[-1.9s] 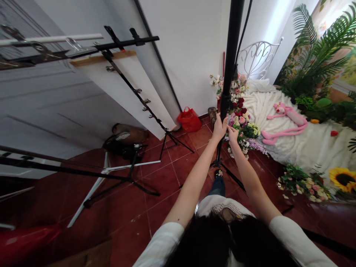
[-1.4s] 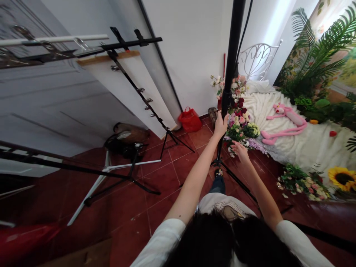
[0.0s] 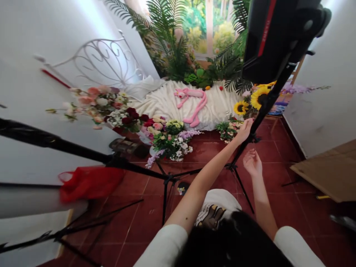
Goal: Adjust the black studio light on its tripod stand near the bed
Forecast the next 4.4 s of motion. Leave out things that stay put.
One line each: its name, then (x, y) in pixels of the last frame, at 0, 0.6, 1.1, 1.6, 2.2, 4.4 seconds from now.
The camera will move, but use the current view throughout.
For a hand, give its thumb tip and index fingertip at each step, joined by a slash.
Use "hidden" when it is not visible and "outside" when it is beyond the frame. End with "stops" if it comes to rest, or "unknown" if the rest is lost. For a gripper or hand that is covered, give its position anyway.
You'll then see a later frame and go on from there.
black studio light with red stripe on tripod stand: (273, 95) (273, 93) (272, 92) (271, 93) (272, 93) (266, 103)
left hand: (252, 121)/(255, 122) (257, 123)/(258, 127) (257, 123)/(258, 128) (257, 123)/(257, 128) (257, 124)/(257, 128) (249, 127)/(253, 130)
right hand: (253, 150)/(251, 150) (259, 138)/(261, 139) (259, 138)/(259, 138) (258, 139)/(255, 141) (259, 137)/(268, 130) (256, 141)/(262, 133)

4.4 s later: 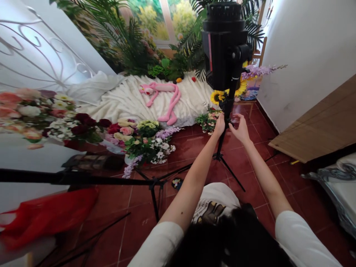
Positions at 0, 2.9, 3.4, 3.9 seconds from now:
right hand: (230, 124)/(234, 115) (230, 123)/(233, 127) (232, 120)/(231, 128) (233, 120)/(230, 129)

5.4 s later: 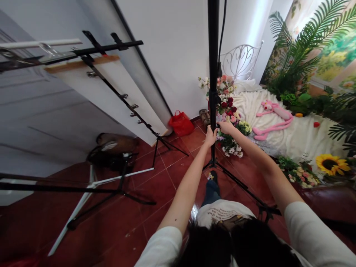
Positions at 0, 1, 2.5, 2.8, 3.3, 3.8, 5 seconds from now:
left hand: (218, 128)/(214, 126) (217, 128)/(213, 127) (213, 123)/(215, 123) (213, 123)/(215, 123) (213, 123)/(215, 123) (213, 123)/(215, 122) (202, 123)/(211, 120)

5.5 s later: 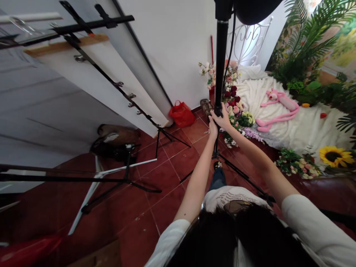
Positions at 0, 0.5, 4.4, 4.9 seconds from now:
black studio light with round reflector on tripod stand: (219, 83) (220, 83) (227, 130) (227, 130)
right hand: (210, 110)/(215, 103) (217, 122)/(220, 114) (279, 174)/(276, 176) (311, 200)/(308, 204)

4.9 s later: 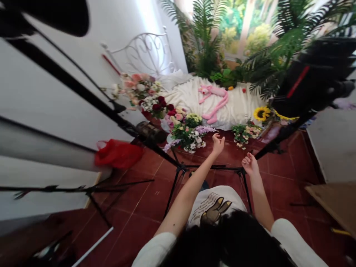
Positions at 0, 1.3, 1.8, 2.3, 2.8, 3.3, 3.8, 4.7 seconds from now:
black studio light with red stripe on tripod stand: (300, 120) (300, 117) (299, 117) (301, 115) (308, 105) stops
left hand: (223, 138)/(219, 134) (283, 143)/(281, 136) (283, 141)/(281, 139) (284, 139)/(280, 137) (291, 132)/(287, 131) (298, 128)/(294, 127) (299, 128)/(294, 127) (291, 127)/(292, 129)
right hand: (249, 151)/(249, 155) (279, 151)/(284, 156) (279, 151)/(287, 149) (274, 148)/(284, 142) (276, 146)/(283, 143) (275, 153)/(284, 147) (285, 149)/(280, 156) (284, 149)/(283, 158)

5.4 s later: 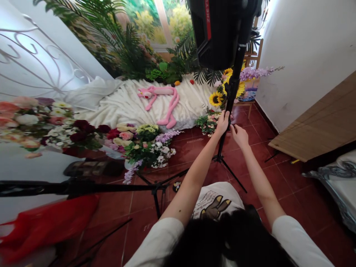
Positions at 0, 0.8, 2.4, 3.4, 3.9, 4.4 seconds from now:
black studio light with red stripe on tripod stand: (235, 82) (235, 82) (216, 133) (216, 133) (216, 133) hidden
black studio light with round reflector on tripod stand: (75, 187) (75, 187) (75, 187) outside outside outside
left hand: (228, 111)/(231, 115) (228, 111)/(231, 113) (152, 157)/(159, 157) (65, 178)/(62, 183) stops
right hand: (230, 125)/(231, 131) (230, 123)/(233, 130) (185, 148)/(190, 156) (38, 178)/(74, 177) (58, 173)/(71, 176) (60, 176)/(68, 176)

